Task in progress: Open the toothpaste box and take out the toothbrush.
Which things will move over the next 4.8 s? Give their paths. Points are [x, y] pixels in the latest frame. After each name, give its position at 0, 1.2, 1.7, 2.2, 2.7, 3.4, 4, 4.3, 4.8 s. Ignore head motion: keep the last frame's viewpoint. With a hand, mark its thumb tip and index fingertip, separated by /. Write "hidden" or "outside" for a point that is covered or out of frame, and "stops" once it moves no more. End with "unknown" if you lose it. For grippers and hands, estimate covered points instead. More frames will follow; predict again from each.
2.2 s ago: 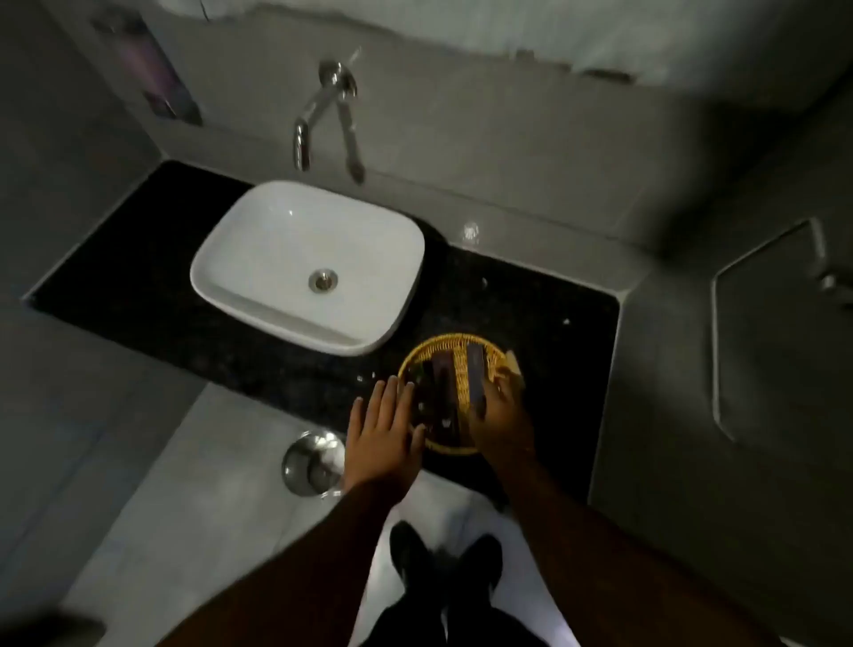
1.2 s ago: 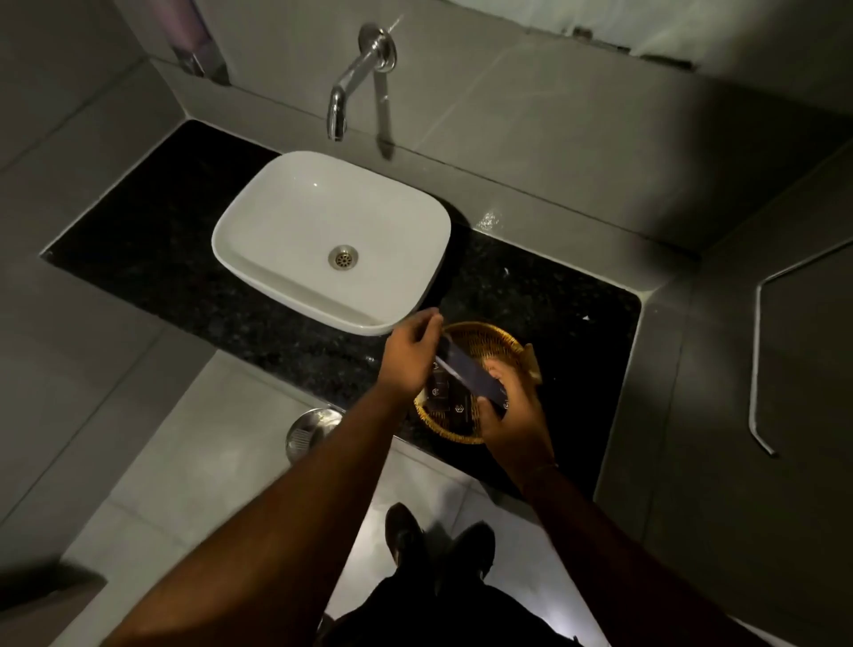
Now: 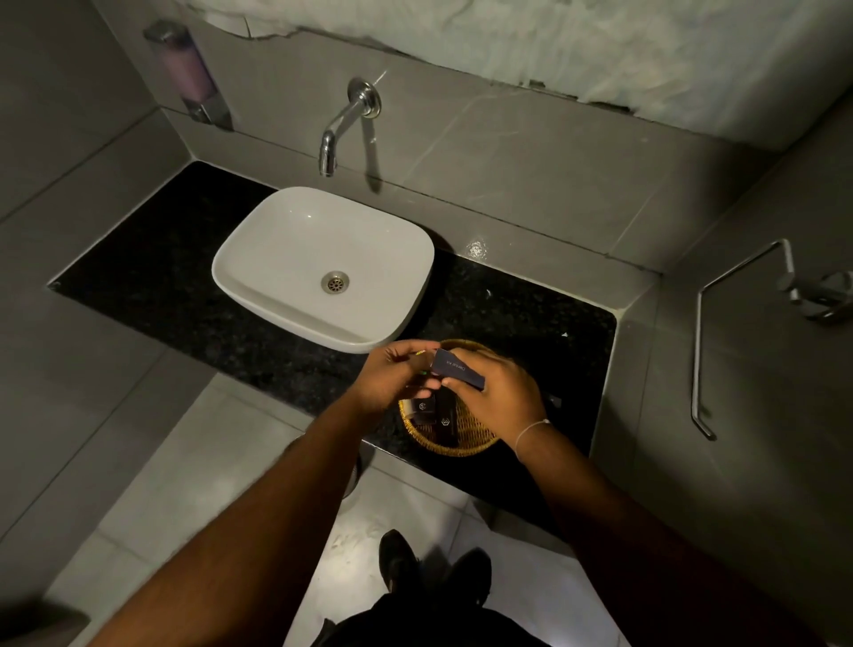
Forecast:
long dark toothpaste box: [456, 370] [474, 360] [467, 390] [462, 398] [462, 370] [463, 320] [468, 325] [461, 319] [440, 302]
left hand: [430, 359]/[438, 351] [457, 371]/[469, 350] [470, 377]/[458, 357] [478, 379]/[465, 351] [497, 324]/[478, 312] [507, 349]/[472, 340] [509, 334]/[474, 332] [500, 323]/[467, 325] [474, 286]/[451, 298]
right hand: [444, 380]/[449, 350] [488, 344]/[486, 349] [471, 376]/[466, 382] [457, 392]/[447, 406] [463, 395]/[456, 403] [460, 361]/[446, 381] [459, 357]/[443, 370] [459, 351]/[440, 364] [461, 358]/[445, 371]

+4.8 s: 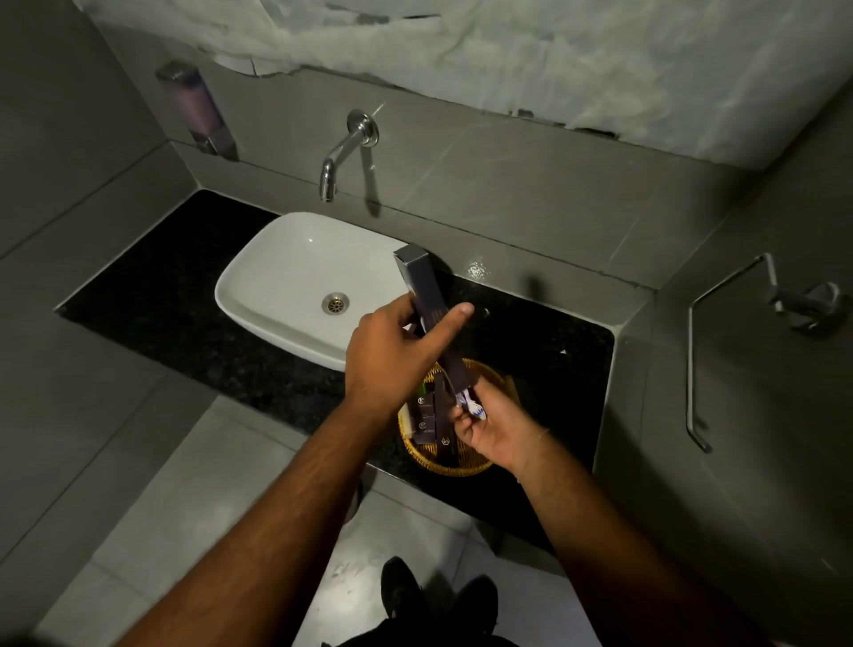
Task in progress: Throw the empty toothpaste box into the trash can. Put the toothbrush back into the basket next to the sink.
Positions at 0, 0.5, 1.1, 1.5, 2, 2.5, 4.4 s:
long dark toothpaste box: [435, 320] [355, 288] [383, 337] [397, 341] [447, 339] [458, 340] [282, 497]
white toothbrush: hidden [448, 374] [499, 311] [514, 306] [513, 273] [535, 273] [498, 417]
small blue and white toothpaste tube: [472, 406] [468, 405] [491, 364] [506, 336] [508, 309] hidden [500, 449]
left hand: [467, 304]/[445, 316] [360, 259]/[366, 285] [380, 321]/[389, 329] [385, 330]/[397, 336] [461, 337]/[458, 310] [472, 331]/[467, 316] [295, 493]/[285, 496]
right hand: [458, 376]/[443, 390] [462, 376]/[458, 408] [470, 337]/[487, 364] [478, 344]/[489, 354] [484, 319]/[481, 321] [495, 308]/[493, 320] [486, 447]/[487, 459]

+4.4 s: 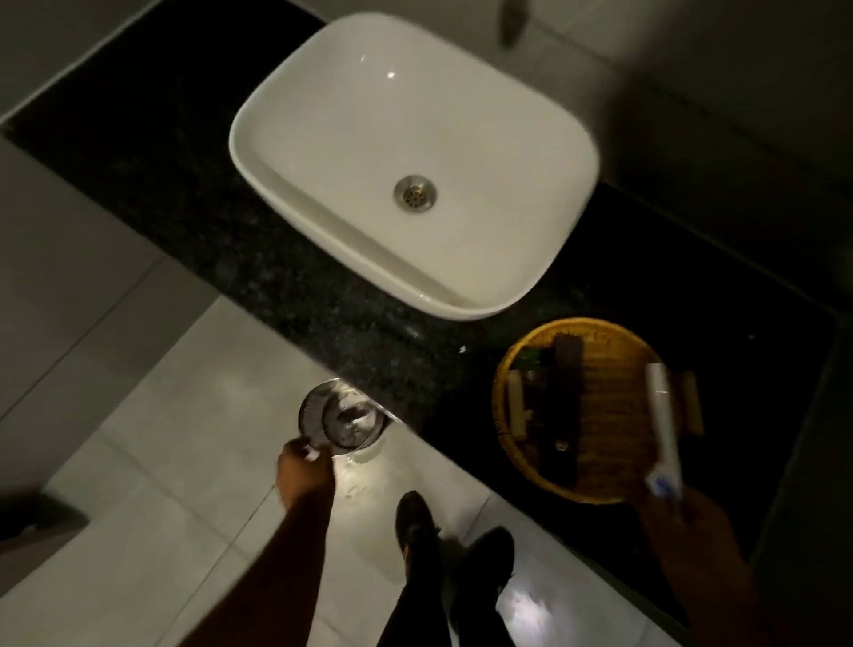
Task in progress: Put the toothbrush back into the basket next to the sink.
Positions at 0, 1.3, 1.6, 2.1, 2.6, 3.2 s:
white toothbrush: [664, 434] [584, 403] [602, 413] [611, 420] [611, 422] [600, 420]
small blue and white toothpaste tube: [660, 486] [670, 430] [663, 417] [644, 417] [632, 411] [624, 409]
left hand: [326, 449]/[311, 447] [588, 402]/[589, 407] [597, 414]/[597, 419] [609, 413]/[609, 421] [605, 406]/[607, 433] [599, 403]/[584, 418]
right hand: [636, 476]/[628, 489] [675, 409]/[655, 416] [670, 422]/[667, 427] [635, 425]/[621, 428] [633, 423]/[628, 438] [637, 421]/[639, 441]

